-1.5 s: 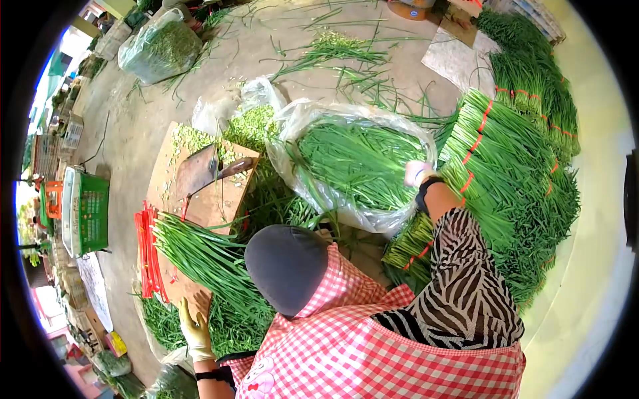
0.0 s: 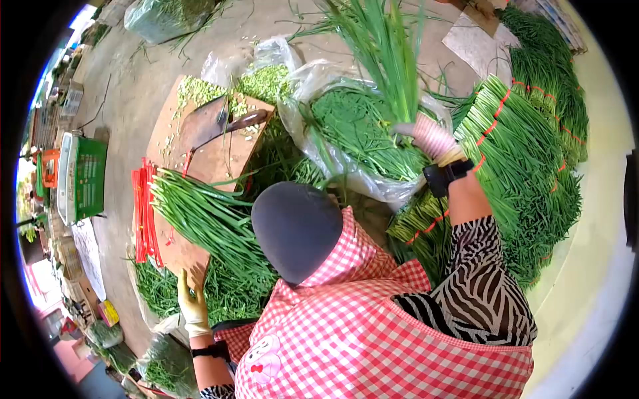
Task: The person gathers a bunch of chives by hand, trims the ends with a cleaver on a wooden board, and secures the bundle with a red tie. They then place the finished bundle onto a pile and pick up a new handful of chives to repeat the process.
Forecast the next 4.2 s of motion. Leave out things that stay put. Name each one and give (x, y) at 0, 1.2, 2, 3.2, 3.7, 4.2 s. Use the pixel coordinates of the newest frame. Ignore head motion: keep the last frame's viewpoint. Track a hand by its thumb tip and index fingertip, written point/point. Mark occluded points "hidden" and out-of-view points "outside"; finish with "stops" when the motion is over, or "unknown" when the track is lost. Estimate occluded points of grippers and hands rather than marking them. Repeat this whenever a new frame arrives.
bunch of green chives: (387, 62) (371, 110) (376, 107) (376, 84) (189, 157) (175, 328)
left hand: (194, 284)/(184, 270) (197, 289)/(189, 276) (198, 297)/(188, 284) (193, 297)/(182, 284) (129, 343)/(76, 305) (178, 334)/(164, 296)
right hand: (393, 129)/(390, 120) (386, 150)/(392, 147) (382, 143)/(389, 138) (391, 126)/(393, 125) (320, 196)/(316, 164) (148, 333)/(141, 312)

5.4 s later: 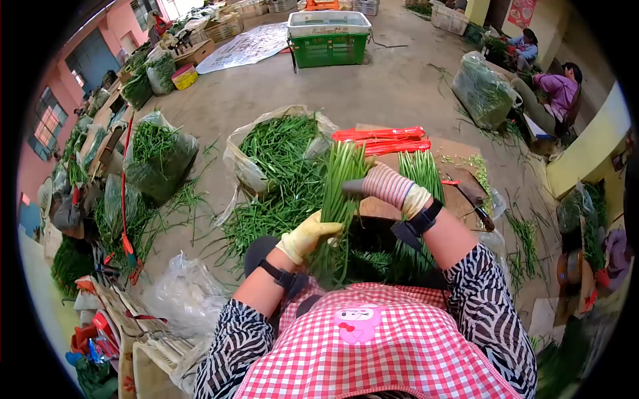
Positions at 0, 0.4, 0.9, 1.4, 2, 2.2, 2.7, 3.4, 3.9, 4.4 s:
bunch of green chives: (337, 204) (332, 198) (314, 197) (337, 202) (336, 202) (337, 202) (337, 200) (340, 204) stops
left hand: (342, 227)/(346, 221) (340, 215)/(343, 219) (324, 207)/(329, 214) (342, 221)/(346, 215) (344, 217)/(343, 211) (345, 218)/(344, 211) (342, 214)/(343, 211) (346, 219)/(348, 209) (346, 215)/(345, 198) (347, 221)/(347, 210)
right hand: (342, 186)/(339, 182) (372, 160)/(371, 162) (383, 205)/(381, 200) (354, 177)/(358, 178) (364, 178)/(368, 174) (363, 173)/(364, 178) (388, 187)/(382, 165) (437, 124)/(429, 115) (351, 177)/(358, 178) (411, 143)/(419, 154)

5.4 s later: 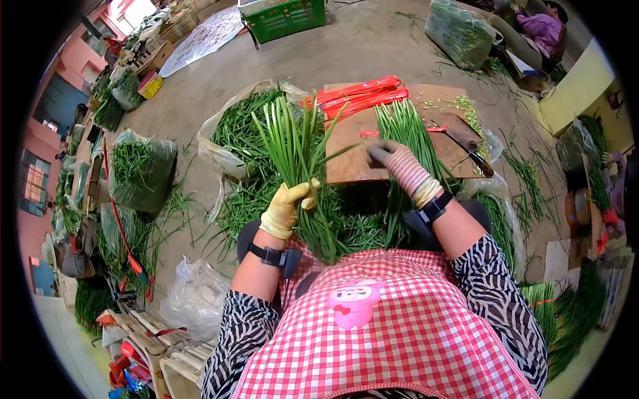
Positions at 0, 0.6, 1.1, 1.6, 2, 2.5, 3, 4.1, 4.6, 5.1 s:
bunch of green chives: (300, 172) (314, 172) (357, 171) (322, 202) (343, 215) (264, 174) (290, 147) (322, 139) (321, 143) (310, 136)
left hand: (307, 183)/(316, 181) (329, 188)/(333, 189) (357, 212)/(342, 173) (325, 148)/(326, 150) (363, 189)/(365, 188) (209, 89)/(219, 87) (249, 51)/(259, 53) (269, 66)/(279, 61) (264, 74)/(272, 68) (257, 76)/(264, 72)
right hand: (369, 150)/(368, 152) (345, 172)/(338, 149) (338, 155)/(338, 142) (324, 202)/(315, 187) (322, 171)/(317, 146) (353, 248)/(347, 230) (343, 125)/(334, 123) (316, 146)/(310, 147) (329, 141)/(323, 136) (329, 158)/(334, 158)

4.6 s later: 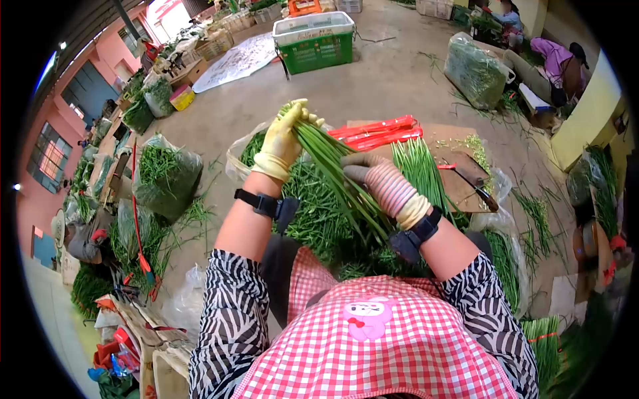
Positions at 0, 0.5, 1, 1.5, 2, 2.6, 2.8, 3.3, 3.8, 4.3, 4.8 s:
bunch of green chives: (339, 170) (331, 163) (324, 183) (326, 199) (322, 207) (354, 191) (382, 192) (409, 195) (418, 203) hidden hidden
left hand: (297, 106)/(304, 101) (291, 107)/(297, 104) (312, 123)/(320, 127) (345, 146)/(352, 147) (346, 159)/(355, 155) (360, 120)/(361, 122) (365, 121)/(368, 113) (396, 159)/(398, 148) (411, 178)/(418, 164) (403, 173)/(414, 156) (424, 175)/(437, 155)
right hand: (346, 168)/(342, 163) (345, 183)/(350, 185) (349, 171)/(340, 174) (365, 149)/(346, 145) (407, 127)/(383, 121) (339, 188)/(341, 164) (366, 185)/(368, 178) (406, 169)/(427, 156) (493, 172)/(486, 167) (485, 313)/(500, 312) (489, 320)/(493, 321)

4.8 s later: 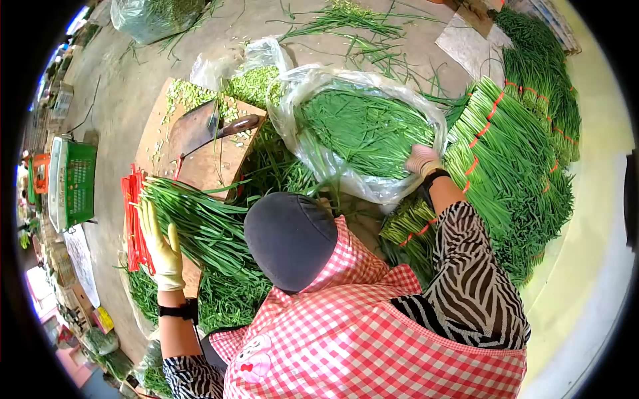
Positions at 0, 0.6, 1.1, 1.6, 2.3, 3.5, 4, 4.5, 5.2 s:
bunch of green chives: (379, 150) (376, 122) (377, 116) (363, 108) (355, 101) (134, 293) (162, 294) (170, 277) (119, 246)
left hand: (170, 222)/(150, 201) (332, 142)/(349, 102) (381, 130)/(386, 74) (367, 111)/(369, 103) (349, 68)/(348, 62) (61, 270)/(57, 251) (142, 318)/(144, 276) (158, 276)/(157, 254) (143, 276)/(132, 249)
right hand: (410, 164)/(416, 157) (399, 133)/(408, 123) (371, 114)/(359, 109) (376, 121)/(385, 92) (382, 155)/(376, 150) (112, 300)/(94, 279) (140, 317)/(136, 297) (178, 276)/(162, 274) (135, 264)/(134, 252)

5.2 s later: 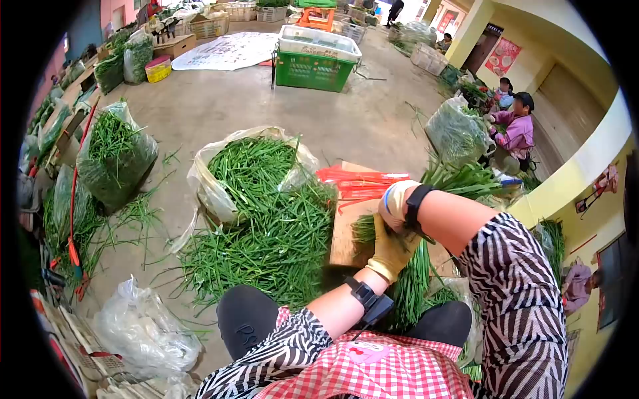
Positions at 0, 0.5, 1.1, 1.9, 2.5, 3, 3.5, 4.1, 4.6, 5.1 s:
bunch of green chives: (424, 199) (352, 204) (371, 255) (348, 260) (340, 259) (344, 259) (334, 253) (340, 256) (346, 260) (345, 259)
left hand: (376, 213)/(407, 206) (363, 202)/(372, 197) (388, 291)/(386, 271) (345, 301)/(352, 289) (343, 300)/(347, 287) (344, 298)/(349, 287) (339, 292)/(340, 280) (340, 297)/(345, 286) (346, 300)/(349, 289) (348, 294)/(348, 283)
right hand: (412, 216)/(400, 206) (380, 253)/(376, 217) (362, 238)/(371, 216) (402, 213)/(402, 204) (390, 227)/(397, 199) (403, 216)/(400, 203) (495, 205)/(488, 196) (448, 192)/(437, 186) (432, 202)/(430, 203) (394, 229)/(390, 221)

